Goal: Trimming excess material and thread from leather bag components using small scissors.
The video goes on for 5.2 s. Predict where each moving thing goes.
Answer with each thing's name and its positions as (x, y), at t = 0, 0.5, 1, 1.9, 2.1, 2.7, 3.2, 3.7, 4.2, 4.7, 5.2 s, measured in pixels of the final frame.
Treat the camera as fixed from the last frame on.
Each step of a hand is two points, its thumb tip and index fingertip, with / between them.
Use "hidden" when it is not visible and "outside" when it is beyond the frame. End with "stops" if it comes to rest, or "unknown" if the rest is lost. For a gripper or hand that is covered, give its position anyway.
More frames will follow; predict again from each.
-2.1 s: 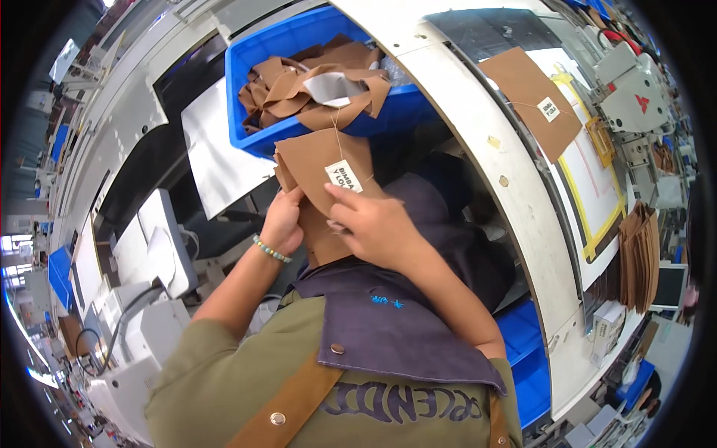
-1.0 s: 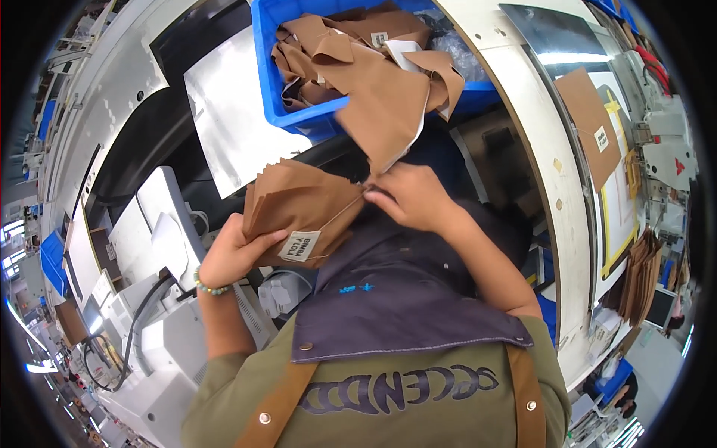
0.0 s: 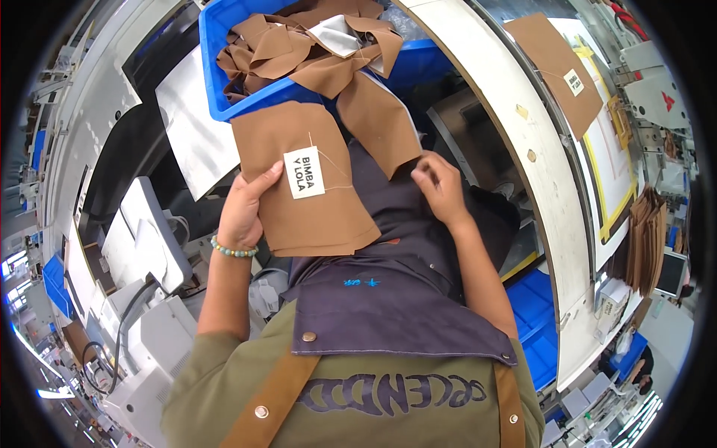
stack of brown labelled panels: (300, 179) (310, 186) (456, 136) (503, 390) (518, 374) (492, 378) (492, 378) (492, 378) (489, 378) (488, 396) (501, 434)
small thread scissors: (391, 167) (422, 170) hidden hidden hidden hidden hidden hidden hidden hidden hidden
growing bunch of brown labelled panels: (379, 121) (379, 119) hidden hidden hidden (349, 120) (351, 113) (381, 147) (368, 146) (367, 134) (364, 131)
left hand: (277, 166)/(285, 155) (284, 169)/(292, 159) (455, 123)/(460, 93) (519, 388)/(522, 390) (540, 391)/(536, 387) (518, 408)/(524, 401) outside (403, 153)/(405, 146) (394, 151)/(395, 146) stops
right hand: (417, 172)/(421, 170) (416, 126)/(407, 135) (399, 141)/(394, 138) (452, 222)/(452, 203) (432, 210)/(430, 191) (394, 181)/(391, 167) (395, 158)/(398, 147) (423, 243)/(424, 237) (491, 383)/(507, 370) (487, 407)/(489, 403) outside/(495, 440)

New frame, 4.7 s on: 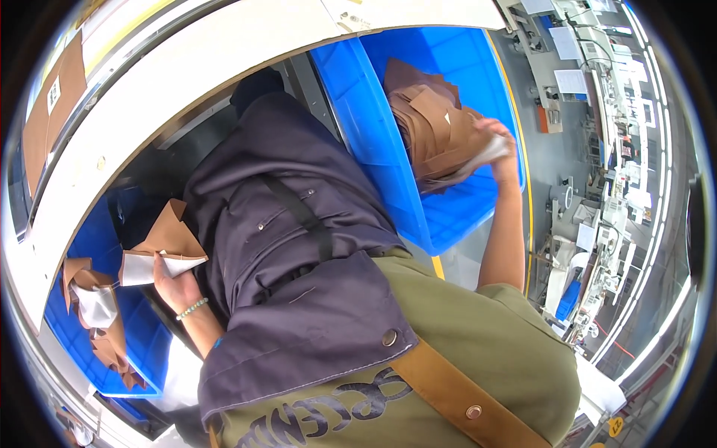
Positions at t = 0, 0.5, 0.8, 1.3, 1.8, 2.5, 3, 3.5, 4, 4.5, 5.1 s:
stack of brown labelled panels: (465, 151) (530, 168) (372, 145) (372, 145) (372, 145) hidden hidden hidden hidden hidden hidden
small thread scissors: hidden hidden hidden (110, 443) hidden hidden hidden hidden (135, 292) (120, 258) (218, 365)
growing bunch of brown labelled panels: (165, 246) (163, 250) (165, 244) (166, 269) (160, 268) (149, 294) (148, 307) (182, 348) (182, 366) (179, 360) (175, 362)
brown panel with white backing: (96, 307) (96, 307) (96, 307) (96, 307) (96, 307) (96, 307) (96, 307) (110, 303) (112, 290) (110, 282) (164, 316)
left hand: (156, 253)/(156, 244) (158, 249)/(157, 240) (157, 253)/(156, 243) (155, 278)/(153, 271) (153, 289)/(140, 279) (166, 294)/(122, 306) (161, 322)/(133, 314) (184, 359)/(161, 353) (179, 373)/(168, 367) (166, 380)/(163, 365) (175, 366)/(168, 340)
right hand: (494, 137)/(490, 133) (569, 148)/(546, 142) (475, 99)/(467, 86) unknown

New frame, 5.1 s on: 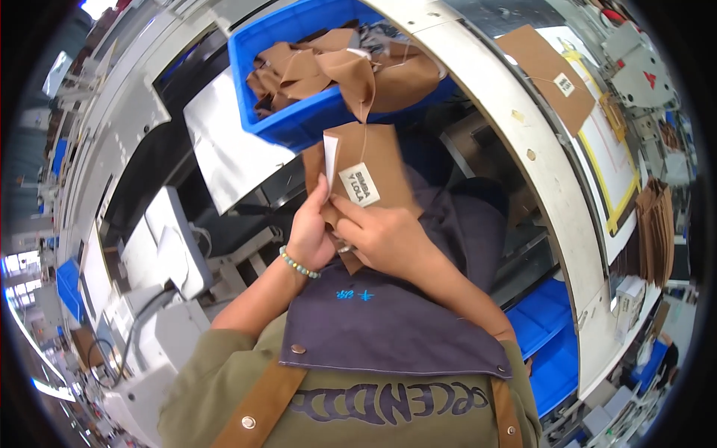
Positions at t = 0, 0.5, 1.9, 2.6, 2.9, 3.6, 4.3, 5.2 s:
small thread scissors: (342, 245) hidden hidden hidden (331, 215) (351, 196) (370, 178) hidden
growing bunch of brown labelled panels: (319, 179) (330, 214) (303, 156) (302, 169) (318, 167) (305, 233) (305, 215) (294, 168)
brown panel with white backing: (367, 174) (341, 206) (303, 160) (305, 173) hidden hidden hidden hidden
brown panel with white backing: hidden (325, 104) (369, 125) (347, 116) (329, 152) (307, 230) (305, 214) (296, 168)
brown panel with white backing: hidden hidden (324, 66) (324, 66) (324, 66) (317, 115) (370, 128) (363, 162)
left hand: (318, 180)/(345, 175) (313, 202)/(322, 193) (291, 152)/(296, 148) (292, 168)/(301, 160) (295, 167)/(323, 158) (281, 223)/(301, 204) (270, 199)/(282, 187) (287, 171)/(293, 167)
right hand: (348, 237)/(354, 231) (396, 192)/(391, 177) (386, 191)/(399, 191) (381, 156)/(385, 153) (335, 219)/(337, 207) (336, 169)/(339, 167) (378, 185)/(387, 180) (354, 237)/(367, 233)

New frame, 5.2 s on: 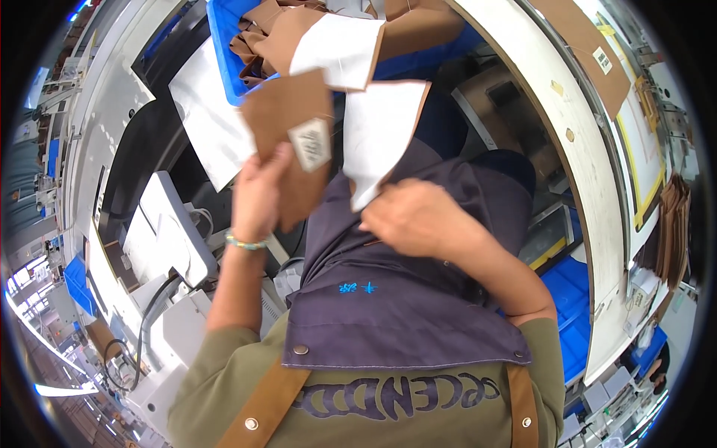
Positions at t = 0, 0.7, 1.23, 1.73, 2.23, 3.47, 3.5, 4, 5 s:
growing bunch of brown labelled panels: (291, 143) (326, 164) (322, 179) (285, 147) (324, 149) (267, 198) (271, 189) (298, 130) (315, 186)
brown panel with white backing: (379, 137) (337, 164) (326, 180) (288, 147) hidden hidden hidden hidden hidden
brown panel with white backing: (327, 48) (327, 48) (390, 100) (409, 90) (375, 138) (276, 201) (281, 193) (309, 133) (315, 188)
brown panel with white backing: hidden hidden hidden hidden (403, 31) (405, 57) (406, 58) (392, 122) (400, 100)
left hand: (283, 149)/(290, 142) (301, 161)/(316, 160) (274, 166)/(291, 145) (239, 140)/(242, 131) (301, 150)/(321, 141) (226, 192)/(232, 176) (227, 183)/(232, 167) (271, 133)/(278, 126) (278, 182)/(288, 182)
right hand: (368, 223)/(384, 218) (373, 135)/(364, 135) (378, 150)/(387, 142) (405, 128)/(416, 132) (327, 222)/(340, 213) (374, 142)/(385, 139) (376, 142)/(387, 139) (370, 228)/(376, 222) (425, 112)/(422, 129)

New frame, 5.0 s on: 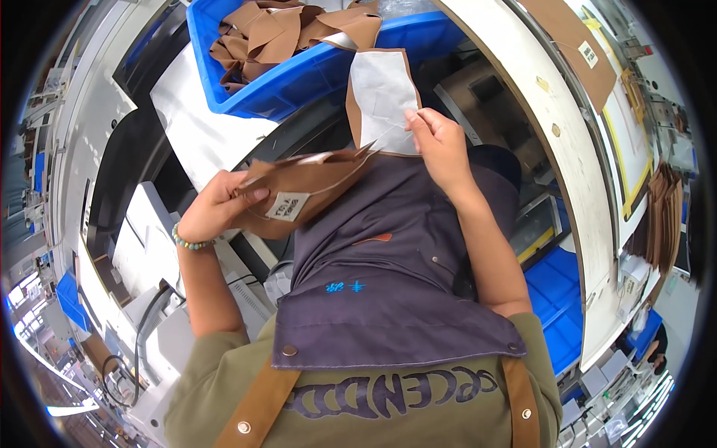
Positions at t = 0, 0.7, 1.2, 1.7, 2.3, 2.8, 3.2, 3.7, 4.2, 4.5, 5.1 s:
small thread scissors: hidden (419, 126) (412, 122) hidden hidden hidden hidden hidden (439, 316) (440, 304) (370, 172)
growing bunch of brown labelled panels: (300, 193) (299, 196) (290, 193) (346, 211) (298, 131) (352, 140) (322, 133) (286, 136) (290, 162) (300, 163) (280, 179)
brown panel with white backing: (300, 196) (299, 201) (286, 204) (292, 170) (300, 131) hidden hidden hidden hidden hidden hidden
brown panel with white backing: (383, 101) (382, 104) (382, 101) (379, 98) (383, 119) (353, 133) (327, 127) (292, 131) (290, 158) (303, 159) (287, 176)
left hand: (264, 191)/(273, 190) (261, 194)/(266, 196) (240, 209)/(261, 197) (288, 229)/(324, 216) (290, 137)/(297, 128) (323, 153)/(335, 129) (288, 131)/(292, 120) (268, 137)/(270, 125) (257, 166)/(263, 156) (269, 167)/(277, 152) (272, 162)/(276, 155)
right hand: (408, 113)/(406, 131) (402, 121)/(409, 135) (396, 121)/(413, 126) (398, 99)/(406, 108) (335, 240)/(348, 231) (306, 233)/(309, 232) (331, 210)/(352, 204) (379, 186)/(399, 190) (489, 406)/(522, 399) (451, 406)/(463, 404) (317, 133)/(298, 127)

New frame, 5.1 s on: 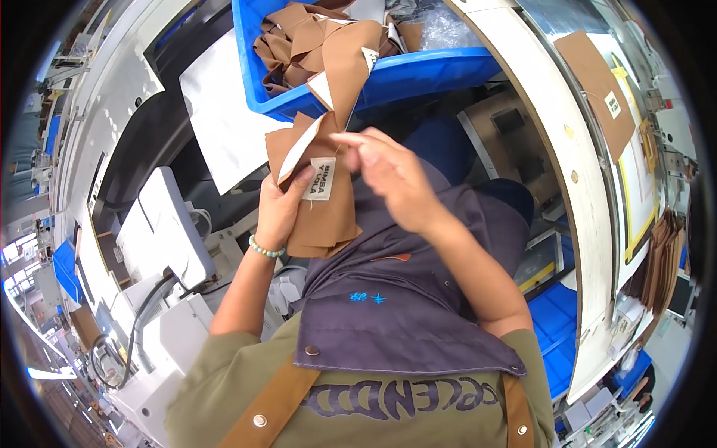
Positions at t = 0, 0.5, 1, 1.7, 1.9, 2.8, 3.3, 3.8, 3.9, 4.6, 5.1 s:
small thread scissors: (413, 199) (383, 150) hidden hidden hidden hidden (411, 248) (423, 211) (426, 203) (440, 152) hidden
growing bunch of brown labelled panels: (314, 188) (315, 200) (317, 198) (283, 174) (288, 172) (438, 200) (426, 186) (412, 191) (406, 192) (394, 218) (396, 208)
brown panel with white backing: (317, 185) (320, 198) (322, 198) (285, 169) (290, 166) (438, 195) hidden hidden hidden hidden hidden
brown panel with white backing: (347, 67) (355, 86) (353, 84) (396, 68) (407, 73) (529, 174) (430, 182) (413, 182) (403, 191) (381, 213) (385, 203)
brown panel with white backing: hidden hidden hidden hidden hidden (462, 89) (434, 91) (434, 91) (434, 91) (421, 113) (456, 104)
left hand: (309, 171)/(312, 164) (308, 190)/(312, 187) (314, 192)/(316, 187) (259, 159)/(272, 151) (261, 162)/(274, 151) (416, 186)/(432, 186) (412, 198)/(425, 194) (395, 186)/(402, 180) (389, 180)/(397, 177) (371, 196)/(375, 201) (371, 187)/(377, 186)
right hand: (366, 152)/(345, 142) (375, 156)/(385, 146) (376, 154)/(385, 149) (426, 118)/(437, 104) (442, 108)/(459, 91) (572, 218)/(574, 228) (414, 241)/(427, 241) (409, 235)/(400, 226) (434, 207)/(417, 197) (442, 156)/(452, 148) (473, 133)/(477, 141)

